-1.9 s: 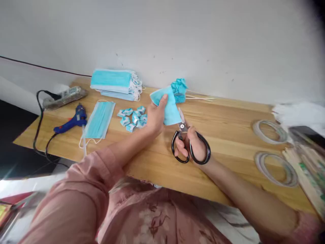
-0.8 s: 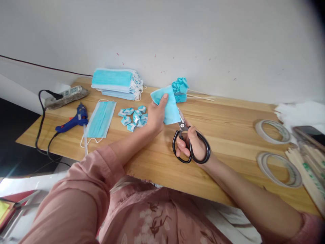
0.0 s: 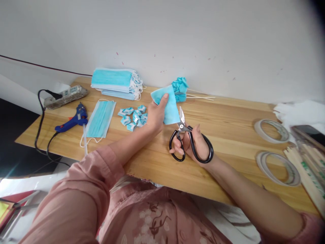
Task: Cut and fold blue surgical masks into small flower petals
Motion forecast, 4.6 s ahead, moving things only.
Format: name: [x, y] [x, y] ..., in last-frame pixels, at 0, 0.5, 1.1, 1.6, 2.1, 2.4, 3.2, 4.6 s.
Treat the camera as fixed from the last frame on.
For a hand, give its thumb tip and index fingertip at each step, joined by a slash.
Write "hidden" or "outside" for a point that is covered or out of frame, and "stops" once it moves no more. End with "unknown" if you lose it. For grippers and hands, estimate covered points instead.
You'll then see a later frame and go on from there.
folded blue mask fabric piece: [168, 104] [173, 109] stops
left hand: [166, 93]/[168, 96] [172, 98]/[174, 102] [171, 97]/[173, 102] [171, 98]/[173, 100] [171, 98]/[173, 102] [171, 98]/[173, 101] [170, 97]/[172, 101] [173, 97]/[174, 103]
right hand: [196, 123]/[176, 130] [195, 121]/[178, 129] [194, 121]/[179, 135] [198, 120]/[179, 129] [199, 120]/[180, 127] [198, 120]/[179, 126] [196, 121]/[176, 125] [197, 120]/[178, 131]

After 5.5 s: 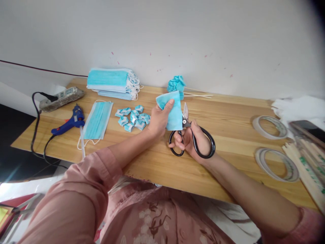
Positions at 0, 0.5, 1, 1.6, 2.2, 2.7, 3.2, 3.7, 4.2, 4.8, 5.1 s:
left hand: [171, 98]/[172, 104] [172, 98]/[174, 102] [172, 99]/[174, 103] [171, 99]/[172, 104] [172, 99]/[172, 104] [171, 99]/[173, 104] [171, 99]/[172, 104] [173, 98]/[173, 104] [176, 100]/[175, 107] [175, 101]/[175, 106] [178, 100]/[175, 108]
right hand: [194, 117]/[179, 136] [196, 117]/[182, 141] [195, 117]/[183, 136] [194, 118]/[183, 135] [194, 118]/[182, 132] [193, 118]/[180, 129] [193, 117]/[178, 127] [201, 116]/[176, 126] [193, 117]/[179, 129] stops

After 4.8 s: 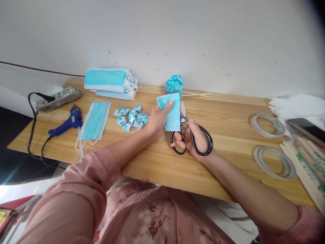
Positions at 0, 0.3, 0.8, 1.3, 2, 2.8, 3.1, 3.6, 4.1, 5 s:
right hand: [191, 115]/[177, 125] [192, 115]/[178, 126] [191, 115]/[179, 124] [191, 115]/[178, 122] [197, 115]/[175, 120] [191, 117]/[175, 117] [191, 118]/[175, 117] [192, 117]/[175, 117] [189, 116]/[173, 115] [194, 114]/[177, 119]

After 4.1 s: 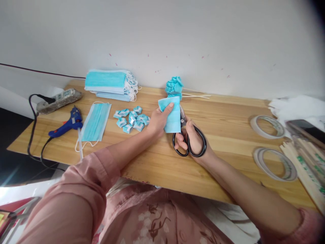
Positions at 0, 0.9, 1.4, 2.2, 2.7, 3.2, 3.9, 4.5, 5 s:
folded blue mask fabric piece: [172, 114] [172, 113] [173, 115] [173, 115] [174, 117] [176, 119] stops
left hand: [175, 102]/[173, 110] [174, 101]/[173, 109] [175, 104]/[175, 111] [179, 102]/[175, 113] [179, 103]/[176, 113] [181, 105]/[176, 116] stops
right hand: [189, 118]/[173, 116] [193, 115]/[177, 120] [192, 115]/[178, 120] [192, 115]/[178, 121] [189, 118]/[177, 120] [193, 117]/[177, 116] stops

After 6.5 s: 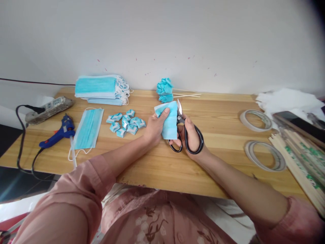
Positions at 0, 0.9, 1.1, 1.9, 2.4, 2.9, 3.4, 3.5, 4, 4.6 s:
folded blue mask fabric piece: [169, 119] [169, 120] [169, 120] [168, 119] [164, 115] [169, 122] [173, 139] [174, 139] [186, 117] [186, 117]
black-handled scissors: [183, 127] [183, 128] [183, 128] [186, 126] [231, 100] [205, 117] [209, 130] stops
left hand: [173, 106]/[170, 116] [173, 105]/[174, 114] [173, 105]/[173, 115] [172, 105]/[170, 114] [167, 101]/[165, 106] [177, 111]/[172, 115] [184, 127]/[179, 132] [187, 129]/[181, 133] [181, 113]/[171, 121] [178, 113]/[175, 117]
right hand: [187, 115]/[170, 115] [184, 116]/[173, 118] [183, 116]/[173, 119] [187, 114]/[176, 120] [260, 73]/[214, 88] [204, 117]/[203, 108] [175, 124]/[176, 124] [179, 120]/[181, 125] [202, 101]/[202, 110] [202, 102]/[202, 110]

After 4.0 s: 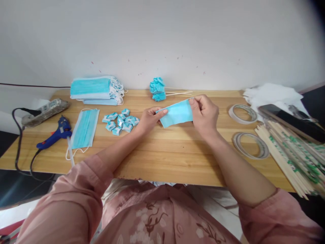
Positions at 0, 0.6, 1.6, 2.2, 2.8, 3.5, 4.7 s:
folded blue mask fabric piece: [177, 113] [178, 113] [171, 127] [182, 115] [179, 109] [179, 109] [175, 108]
left hand: [172, 109]/[164, 117] [170, 109]/[167, 114] [176, 117]/[170, 123] [175, 121]/[170, 123] [169, 110]/[165, 113] [168, 107]/[163, 115] [161, 106]/[159, 98]
right hand: [190, 97]/[191, 106] [190, 98]/[192, 106] [176, 110]/[177, 116] [194, 96]/[195, 104] [193, 97]/[193, 100] [194, 96]/[196, 106] [187, 105]/[188, 99]

